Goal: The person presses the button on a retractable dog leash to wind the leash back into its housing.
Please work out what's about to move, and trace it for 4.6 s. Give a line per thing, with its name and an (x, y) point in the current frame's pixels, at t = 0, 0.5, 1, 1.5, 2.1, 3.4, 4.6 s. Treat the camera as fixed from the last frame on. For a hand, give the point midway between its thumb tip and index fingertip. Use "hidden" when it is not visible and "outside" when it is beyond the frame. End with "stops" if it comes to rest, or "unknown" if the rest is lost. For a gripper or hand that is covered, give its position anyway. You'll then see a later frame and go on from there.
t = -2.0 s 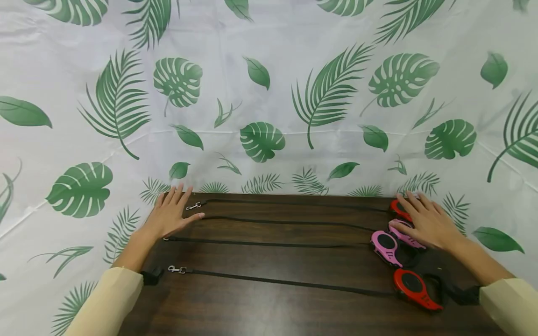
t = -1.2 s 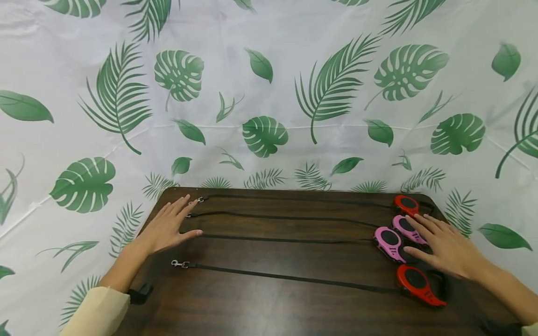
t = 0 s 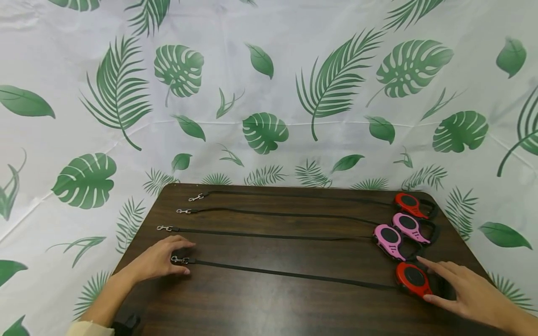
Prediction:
red retractable dog leash: (416, 279) (416, 279) (417, 280) (418, 280) (420, 276) (421, 259) (419, 233)
left hand: (196, 258) (195, 261) (194, 261) (194, 261) (192, 257) (194, 238) (191, 221)
right hand: (421, 278) (420, 287) (419, 286) (421, 285) (423, 278) (432, 246) (432, 216)

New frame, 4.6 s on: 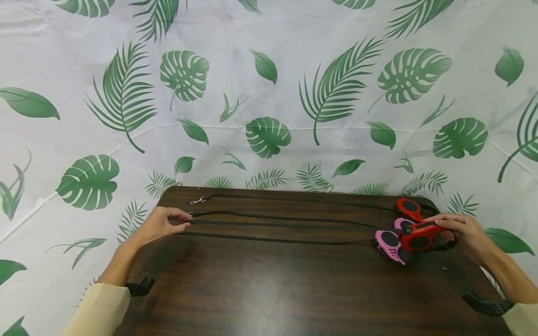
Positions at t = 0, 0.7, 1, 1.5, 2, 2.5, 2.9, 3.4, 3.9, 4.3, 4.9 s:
red retractable dog leash: (420, 237) (421, 230) (420, 229) (415, 226) (408, 229) (400, 229) (394, 230) (387, 231) (379, 230) (373, 230) (366, 233)
left hand: (194, 223) (196, 219) (195, 219) (198, 216) (202, 216) (206, 216) (209, 215) (214, 216) (220, 216) (223, 217) (226, 219)
right hand: (433, 221) (436, 215) (435, 214) (424, 215) (419, 219) (409, 220) (402, 221) (395, 221) (388, 221) (383, 221) (376, 224)

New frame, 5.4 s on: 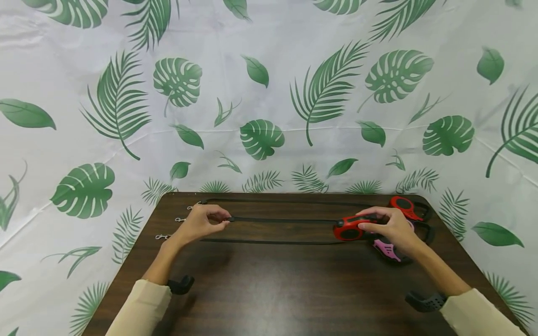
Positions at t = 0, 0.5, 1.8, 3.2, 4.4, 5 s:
red retractable dog leash: (352, 230) (343, 228) (324, 230) (307, 232) (299, 235) (298, 236)
left hand: (231, 221) (239, 221) (252, 224) (265, 229) (279, 233) (283, 235)
right hand: (361, 220) (351, 219) (332, 221) (315, 225) (305, 226) (305, 227)

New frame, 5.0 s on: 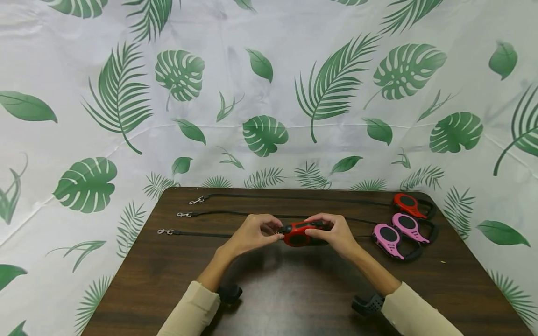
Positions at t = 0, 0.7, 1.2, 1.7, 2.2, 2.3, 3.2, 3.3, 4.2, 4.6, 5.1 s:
red retractable dog leash: (301, 235) (298, 250) (296, 258) (296, 262) stops
left hand: (285, 234) (290, 245) (289, 251) (288, 255) (289, 258) (290, 259) (287, 258) (285, 255) (245, 238) (227, 236) (209, 232)
right hand: (308, 226) (305, 238) (303, 245) (304, 249) (307, 253) (307, 254) (309, 253) (311, 253) (343, 249) (361, 247) (386, 246)

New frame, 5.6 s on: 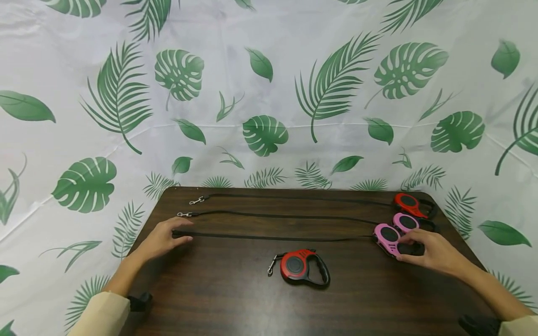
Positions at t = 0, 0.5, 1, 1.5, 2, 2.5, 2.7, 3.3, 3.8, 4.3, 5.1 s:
pink retractable dog leash: (390, 238) (390, 238) (390, 238) (390, 238) (387, 236) (389, 235) (389, 234) (391, 230) (393, 227) (399, 222) (402, 216)
left hand: (195, 231) (190, 233) (187, 233) (183, 232) (180, 231) (179, 232) (178, 231) (175, 228) (172, 223) (170, 216) (172, 214)
right hand: (400, 252) (402, 254) (398, 257) (398, 257) (398, 257) (401, 255) (403, 252) (400, 238) (400, 223) (408, 214) (415, 204)

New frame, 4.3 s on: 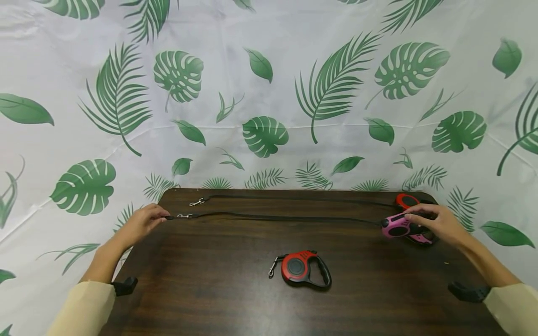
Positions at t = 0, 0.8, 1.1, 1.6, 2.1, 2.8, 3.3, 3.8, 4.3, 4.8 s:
pink retractable dog leash: (400, 225) (403, 218) (403, 215) (403, 214) (405, 213) (406, 211) (401, 210) (394, 210) (387, 210) (381, 209)
left hand: (170, 218) (172, 216) (172, 215) (172, 215) (173, 215) (173, 214) (175, 213) (180, 214) (184, 213) (189, 211)
right hand: (409, 215) (416, 204) (417, 203) (418, 202) (418, 200) (421, 198) (415, 197) (406, 196) (398, 197) (394, 196)

